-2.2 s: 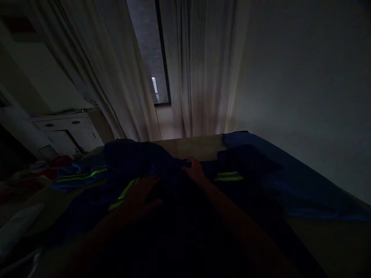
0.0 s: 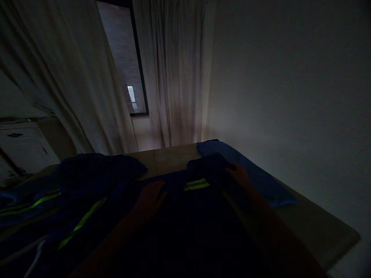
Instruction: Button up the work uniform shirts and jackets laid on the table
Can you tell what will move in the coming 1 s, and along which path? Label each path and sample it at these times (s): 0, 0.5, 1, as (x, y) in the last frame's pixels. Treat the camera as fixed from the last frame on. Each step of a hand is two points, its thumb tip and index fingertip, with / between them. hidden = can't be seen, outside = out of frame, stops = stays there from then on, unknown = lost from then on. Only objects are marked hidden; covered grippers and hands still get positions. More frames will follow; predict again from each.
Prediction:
navy work shirt with neon stripes: (180, 220) (192, 218) (195, 216)
left hand: (165, 192)/(165, 183) (192, 180)/(189, 173) (197, 187)/(199, 176)
right hand: (228, 168)/(228, 164) (231, 169)/(232, 170) (224, 172)/(226, 172)

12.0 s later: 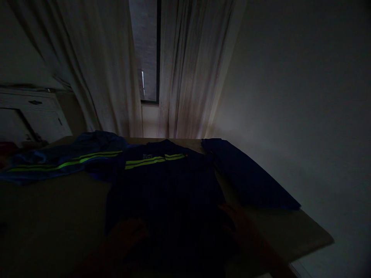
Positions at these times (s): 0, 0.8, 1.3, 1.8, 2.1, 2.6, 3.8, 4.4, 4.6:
navy work shirt with neon stripes and chest logo: (165, 199) (169, 199) (168, 203) (164, 207) (165, 207) (160, 198) (164, 193) stops
left hand: (132, 249)/(144, 235) (150, 235)/(154, 231) (166, 236)/(171, 213) (144, 245)/(154, 223) (184, 206)/(183, 189) (186, 209)/(188, 191) (166, 168)/(164, 163) (161, 169)/(166, 168) (164, 174)/(169, 172)
right hand: (222, 224)/(217, 208) (234, 187)/(227, 188) (227, 204)/(217, 196) (269, 261)/(253, 234) (192, 190)/(194, 181) (212, 144)/(214, 139) (174, 163)/(174, 158) (175, 178)/(172, 172) (177, 174)/(173, 173)

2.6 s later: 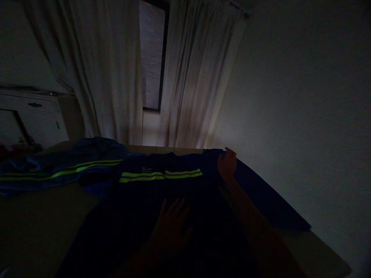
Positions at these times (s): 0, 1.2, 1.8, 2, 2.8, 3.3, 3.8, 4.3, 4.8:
navy work shirt with neon stripes and chest logo: (162, 215) (165, 208) (164, 207) (164, 208) (163, 209) (164, 211) (164, 214) (164, 216) (161, 213)
left hand: (191, 229)/(192, 208) (167, 180)/(166, 174) (163, 181)/(167, 179) (166, 187)/(170, 184) (168, 182)/(169, 184) (171, 189)/(174, 188) (173, 187)/(172, 190) (171, 182)/(171, 187) (167, 188)/(172, 182)
right hand: (217, 157)/(218, 151) (177, 174)/(176, 169) (177, 192)/(174, 185) (179, 188)/(175, 185) (171, 188)/(171, 189) (179, 187)/(174, 184) (169, 211)/(170, 206) (172, 201)/(174, 202) (168, 204)/(171, 199)

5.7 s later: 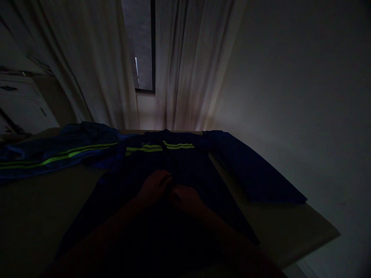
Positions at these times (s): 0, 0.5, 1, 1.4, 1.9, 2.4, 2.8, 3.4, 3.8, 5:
right hand: (171, 198)/(171, 198) (170, 200)/(170, 200) (171, 201)/(169, 201) (170, 202)/(169, 202) (181, 179)/(185, 171) (200, 167)/(198, 163) (203, 165)/(201, 161) (199, 167)/(197, 163) (194, 170)/(191, 166) (173, 202)/(172, 193)

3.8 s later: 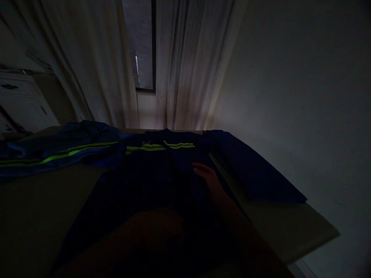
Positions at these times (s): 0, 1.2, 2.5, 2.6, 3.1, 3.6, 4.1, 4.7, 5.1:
left hand: (169, 266)/(173, 259) (172, 193)/(173, 185) (166, 162)/(167, 163) (166, 161)/(167, 162) (167, 161)/(169, 162) (167, 160)/(169, 160) (168, 161)/(170, 162) (167, 161)/(170, 160) (166, 162)/(168, 163)
right hand: (194, 169)/(192, 165) (173, 200)/(172, 191) (172, 164)/(170, 162) (172, 163)/(170, 161) (174, 164)/(173, 165) (177, 163)/(171, 158) (173, 161)/(170, 160) stops

